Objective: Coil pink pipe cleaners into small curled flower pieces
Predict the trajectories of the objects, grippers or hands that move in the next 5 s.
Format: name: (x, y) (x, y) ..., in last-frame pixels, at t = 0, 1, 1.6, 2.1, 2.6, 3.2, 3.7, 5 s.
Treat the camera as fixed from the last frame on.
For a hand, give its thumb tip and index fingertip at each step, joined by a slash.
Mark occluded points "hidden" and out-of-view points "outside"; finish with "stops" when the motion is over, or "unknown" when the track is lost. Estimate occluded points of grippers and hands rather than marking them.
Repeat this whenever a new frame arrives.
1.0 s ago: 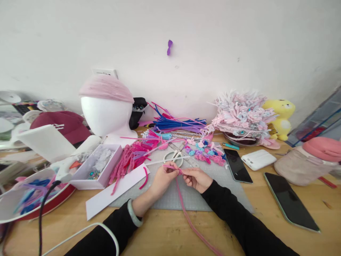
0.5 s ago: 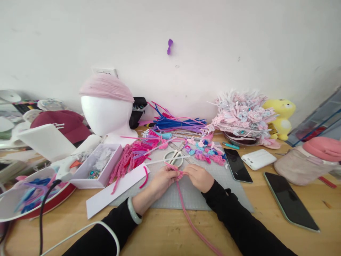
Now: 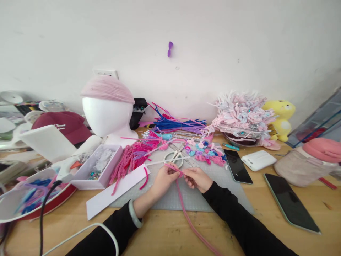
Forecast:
small coiled pink pipe cleaner piece: (177, 170) (175, 168) (175, 167) (179, 171) (179, 169) (178, 169) (180, 176) (181, 172)
left hand: (182, 173)/(179, 171) (181, 172)/(179, 170) (181, 171)/(179, 170) (183, 172)/(180, 171) (180, 169)/(179, 166) (175, 162)/(181, 171) (181, 179)/(181, 175) (183, 174)/(181, 168)

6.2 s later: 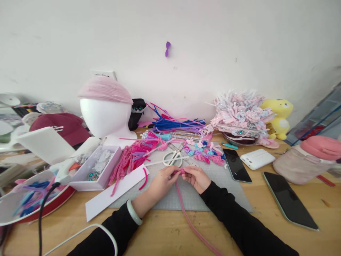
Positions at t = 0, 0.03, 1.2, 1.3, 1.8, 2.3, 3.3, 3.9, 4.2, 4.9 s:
left hand: (181, 174)/(183, 173) (181, 174)/(183, 173) (178, 169)/(182, 175) (180, 169)/(183, 175) (177, 168)/(180, 176) (180, 172)/(181, 175) (180, 172)/(182, 178) (180, 171)/(181, 175) (179, 169)/(179, 173) (181, 173)/(178, 169)

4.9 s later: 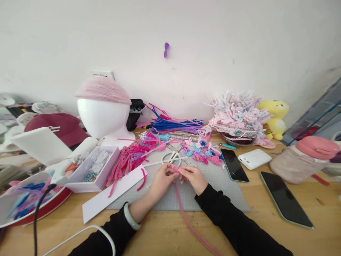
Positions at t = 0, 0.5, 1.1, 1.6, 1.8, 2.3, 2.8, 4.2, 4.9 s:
small coiled pink pipe cleaner piece: (176, 169) (178, 171) (180, 171) (178, 173) (178, 172) (178, 172) (177, 178) (179, 169) (219, 161)
left hand: (179, 173)/(177, 170) (177, 168)/(177, 173) (177, 168)/(177, 172) (178, 171)/(176, 176) (178, 171)/(176, 176) (176, 168)/(177, 176) (176, 178)/(175, 180) (176, 167)/(175, 173) (177, 169)/(178, 175)
right hand: (178, 169)/(177, 171) (178, 173)/(179, 174) (181, 170)/(179, 172) (179, 173)/(178, 174) (179, 173)/(177, 175) (180, 172)/(179, 175) (179, 179)/(175, 182) (184, 166)/(182, 167) (219, 162)/(220, 163)

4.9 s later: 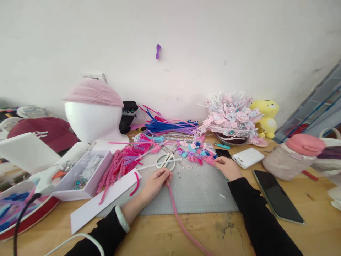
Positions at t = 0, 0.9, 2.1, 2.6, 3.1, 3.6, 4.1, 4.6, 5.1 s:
long pink pipe cleaner: (177, 216) (177, 217) (192, 209) (192, 210) (192, 207) (206, 199) (172, 178) (189, 204) (190, 205)
thin white stick: (150, 166) (150, 166) (175, 151) (178, 152) (178, 155) (194, 195) (179, 155) (172, 146) (174, 148)
left hand: (171, 171)/(171, 177) (166, 169)/(167, 173) (164, 166)/(167, 162) (164, 166)/(163, 170) (163, 165)/(162, 173) (172, 190)/(169, 192) (165, 166)/(164, 172) (165, 168)/(165, 169) (164, 165)/(163, 168)
right hand: (213, 162)/(214, 163) (218, 154)/(215, 153) (163, 165)/(166, 169) (164, 168)/(166, 171) (163, 170)/(166, 176) (172, 189)/(172, 189) (166, 172)/(168, 176) (168, 170)/(170, 175) (165, 170)/(166, 175)

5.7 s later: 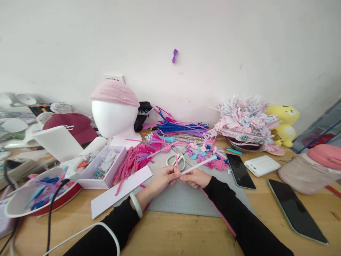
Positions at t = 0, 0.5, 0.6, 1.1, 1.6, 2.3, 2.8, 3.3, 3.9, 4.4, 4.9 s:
long pink pipe cleaner: (208, 198) (215, 200) (219, 203) (183, 176) (177, 174) (182, 177) (177, 170) (185, 180) (178, 171) (183, 177) (178, 168)
thin white stick: (197, 166) (212, 192) (215, 203) (205, 182) (198, 166) (198, 170) (194, 161) (206, 197) (196, 163) (201, 190) (193, 161)
left hand: (182, 173)/(178, 178) (188, 192)/(183, 192) (190, 199)/(184, 196) (180, 176)/(182, 176) (180, 173)/(177, 176) (177, 175)/(174, 176) (177, 168)/(175, 173) (185, 189)/(181, 190) (178, 168)/(177, 173) (183, 182)/(185, 183) (177, 165)/(178, 170)
right hand: (180, 178)/(185, 182) (187, 191)/(188, 190) (188, 196)/(190, 193) (183, 177)/(183, 179) (180, 178)/(181, 183) (181, 177)/(180, 178) (180, 174)/(178, 180) (184, 186)/(186, 187) (180, 175)/(179, 182) (184, 178)/(187, 181) (182, 173)/(179, 176)

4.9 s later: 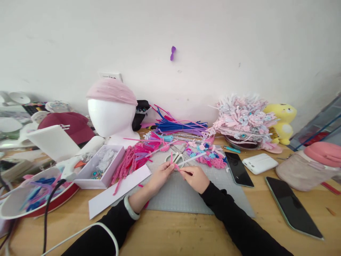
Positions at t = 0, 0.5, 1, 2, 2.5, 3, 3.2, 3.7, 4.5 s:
long pink pipe cleaner: (176, 167) (184, 182) (177, 168) (178, 167) (206, 146) (179, 162) (177, 167) (178, 165) (176, 155)
thin white stick: (192, 159) (202, 194) (192, 156) (190, 159) (164, 162) (155, 161) stops
left hand: (176, 164)/(176, 169) (186, 189)/(185, 192) (176, 166)/(173, 172) (177, 169)/(176, 171) (163, 165)/(160, 166) (177, 169)/(174, 159) (177, 168)/(177, 169) (171, 164)/(171, 163) (176, 157)/(175, 156)
right hand: (181, 171)/(178, 175) (185, 182)/(184, 181) (183, 172)/(179, 174) (186, 167)/(183, 169) (207, 152)/(205, 151) (190, 163)/(185, 163) (186, 167)/(181, 167) (182, 169)/(181, 163) (186, 152)/(187, 150)

